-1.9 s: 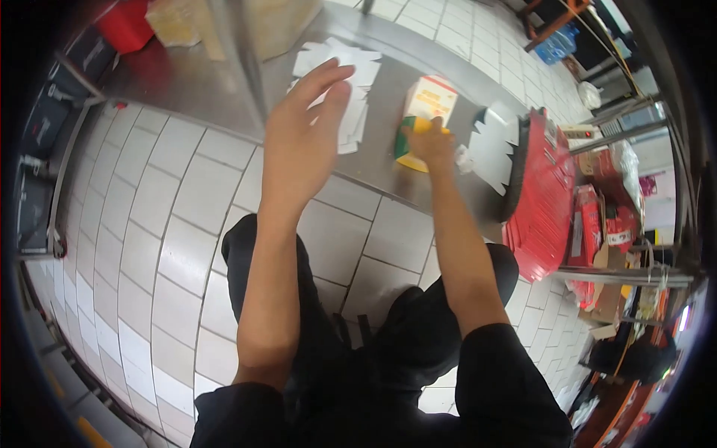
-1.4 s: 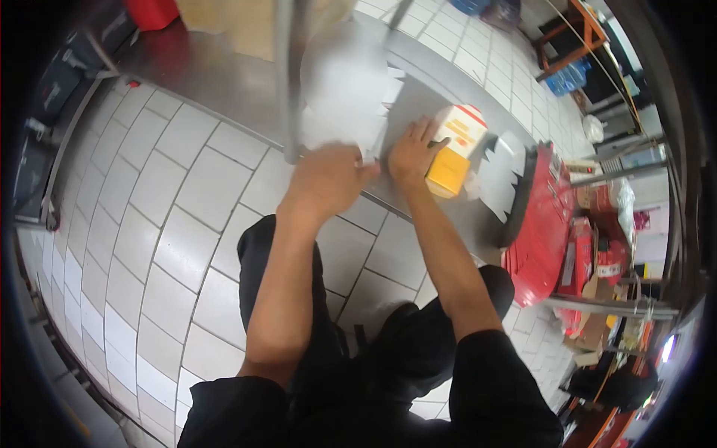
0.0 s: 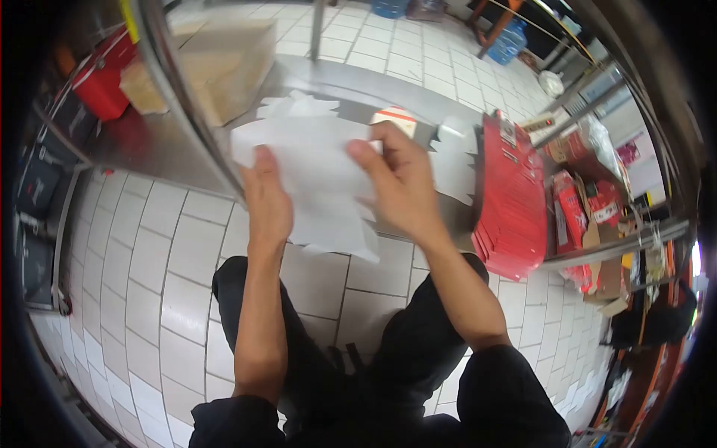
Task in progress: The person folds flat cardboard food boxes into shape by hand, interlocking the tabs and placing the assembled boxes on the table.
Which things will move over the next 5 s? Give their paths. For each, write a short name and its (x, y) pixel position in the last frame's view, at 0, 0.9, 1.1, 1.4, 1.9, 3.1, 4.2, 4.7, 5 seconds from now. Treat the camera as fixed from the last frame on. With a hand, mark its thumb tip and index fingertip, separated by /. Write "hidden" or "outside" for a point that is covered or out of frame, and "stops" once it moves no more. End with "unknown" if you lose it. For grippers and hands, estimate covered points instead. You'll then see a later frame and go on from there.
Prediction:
yellow, green and orange cardboard food box: (314, 183) (308, 161) (330, 185) (328, 159) (327, 165) (343, 142) (351, 160) (322, 206) (331, 114)
left hand: (267, 141)/(263, 122) (268, 146)/(274, 139) (328, 163)/(325, 156) (332, 157)/(325, 150) (325, 157)/(314, 144) (349, 176)/(353, 140) (334, 166)/(329, 168) (322, 170)/(309, 169) (270, 161)/(290, 168)
right hand: (350, 150)/(355, 146) (338, 157)/(338, 156) (361, 140)/(355, 140) (354, 143)/(346, 145) (339, 157)/(344, 158) (379, 133)/(373, 128) (348, 160)/(351, 149) (324, 175)/(313, 180) (344, 157)/(343, 143)

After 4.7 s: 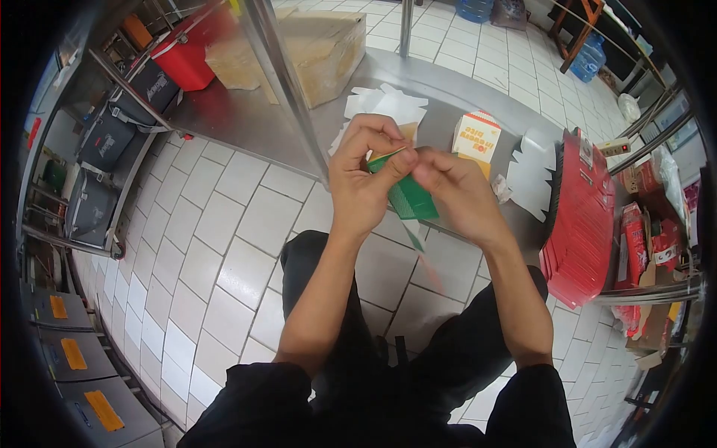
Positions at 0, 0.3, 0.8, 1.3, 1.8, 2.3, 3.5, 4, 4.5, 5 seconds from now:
yellow, green and orange cardboard food box: (409, 193) (428, 108) (398, 109) (363, 143) (357, 159) (366, 130) (474, 146) (472, 155) (491, 170) (448, 133)
left hand: (418, 156)/(405, 154) (373, 138)/(388, 149) (367, 122)/(390, 101) (399, 130)/(396, 107) (416, 159)/(403, 129) (382, 128)/(387, 115) (418, 140)/(419, 123) (414, 142)/(421, 143) (449, 171)/(444, 162) (405, 128)/(409, 136)
right hand: (418, 162)/(406, 166) (437, 149)/(437, 136) (496, 123)/(471, 128) (439, 155)/(452, 140) (441, 150)/(443, 150) (463, 139)/(481, 102) (460, 136)/(446, 131) (447, 148)/(439, 137) (455, 157)/(455, 146) (418, 179)/(416, 160)

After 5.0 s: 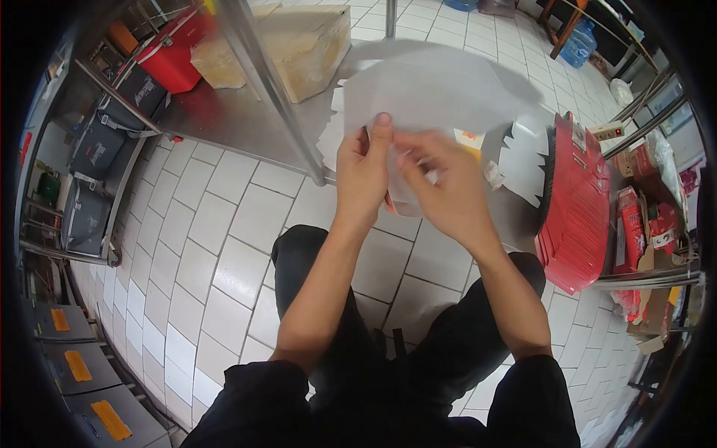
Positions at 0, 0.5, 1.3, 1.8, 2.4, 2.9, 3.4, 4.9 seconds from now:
yellow, green and orange cardboard food box: (431, 118) (428, 135) (433, 164) (408, 186) (429, 176) (447, 185) (441, 171) (381, 179)
left hand: (385, 115)/(391, 123) (411, 127)/(406, 132) (385, 119)/(392, 120) (403, 132)/(394, 122) (402, 127)/(409, 122) (393, 124)/(384, 114) (395, 123)/(403, 132) (408, 129)/(403, 100)
right hand: (402, 166)/(399, 147) (502, 98)/(478, 92) (441, 129)/(443, 127) (424, 134)/(424, 136) (433, 124)/(426, 119) (486, 105)/(482, 121) (444, 117)/(440, 116) (414, 137)/(389, 133)

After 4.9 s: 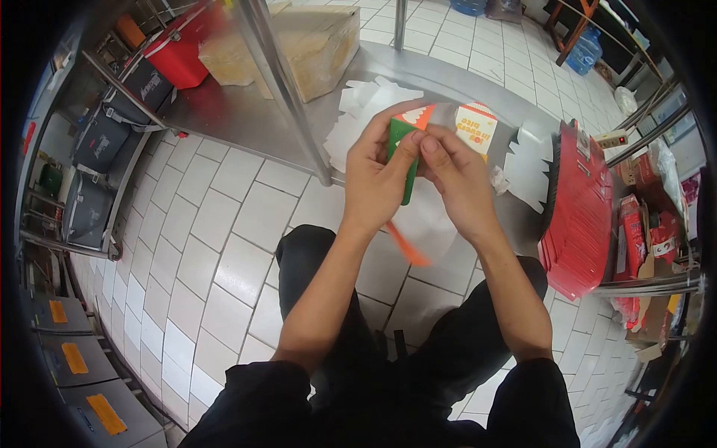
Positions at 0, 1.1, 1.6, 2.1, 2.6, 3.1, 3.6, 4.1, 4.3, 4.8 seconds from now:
yellow, green and orange cardboard food box: (417, 179) (455, 173) (458, 125) (448, 148) (442, 150) (424, 157) stops
yellow, green and orange cardboard food box: (364, 112) (364, 112) (364, 112) (364, 112) (364, 112) (364, 112) (311, 131) (336, 92) (295, 109) (334, 175)
left hand: (422, 132)/(418, 104) (401, 140)/(393, 133) (311, 103)/(319, 91) (340, 110)/(358, 106) (343, 121)/(353, 115) (301, 122)/(312, 117) (300, 119)/(310, 116) (386, 154)/(353, 99) (352, 115)/(344, 91) (369, 130)/(358, 120)
right hand: (429, 140)/(403, 135) (495, 111)/(456, 114) (493, 118)/(458, 105) (445, 158)/(471, 150) (443, 164)/(462, 145) (354, 164)/(362, 143) (380, 132)/(383, 133) (411, 67)/(421, 81) (365, 78)/(364, 93) (473, 121)/(453, 122)

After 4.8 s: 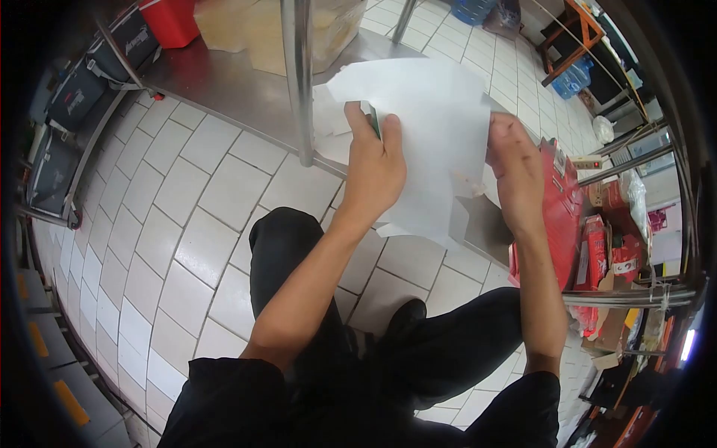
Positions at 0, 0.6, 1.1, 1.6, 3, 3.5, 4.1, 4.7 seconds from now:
yellow, green and orange cardboard food box: (420, 146) (482, 156) (516, 160) (493, 164) (443, 112) (464, 149) (504, 136) (494, 161)
left hand: (392, 113)/(375, 101) (438, 114)/(391, 80) (453, 128)/(446, 128) (471, 147)/(465, 135) (470, 151)/(472, 122) (417, 110)/(409, 88) (460, 172)/(496, 138) (463, 141)/(463, 144)
right hand: (498, 125)/(476, 122) (523, 152)/(511, 159) (494, 156)/(503, 157) (492, 151)/(485, 158) (470, 146)/(467, 135) (500, 134)/(481, 127) (520, 133)/(513, 126) (485, 146)/(478, 153)

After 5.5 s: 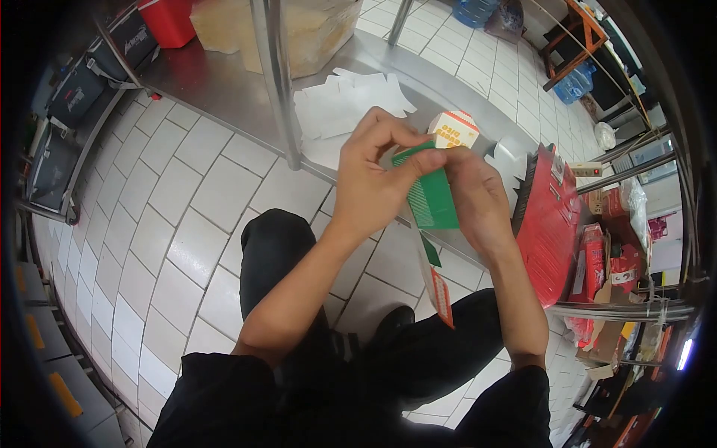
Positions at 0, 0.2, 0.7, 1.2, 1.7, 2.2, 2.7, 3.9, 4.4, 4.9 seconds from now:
yellow, green and orange cardboard food box: (431, 202) (427, 203) (415, 120) (390, 118) (367, 148) (344, 171) (413, 123) (477, 157) (484, 172) (485, 171)
left hand: (439, 161)/(426, 149) (430, 155)/(426, 153) (423, 140)/(440, 144) (406, 122)/(406, 104) (419, 158)/(426, 147) (414, 156)/(419, 139) (372, 104)/(392, 101) (428, 142)/(429, 133) (431, 143)/(439, 141) (450, 161)/(450, 142)
right hand: (452, 160)/(435, 158) (433, 173)/(433, 165) (525, 133)/(507, 131) (484, 144)/(509, 139) (485, 151)/(488, 143) (445, 171)/(445, 153) (489, 135)/(464, 123) (474, 148)/(464, 133) (461, 171)/(461, 159) (451, 166)/(447, 154)

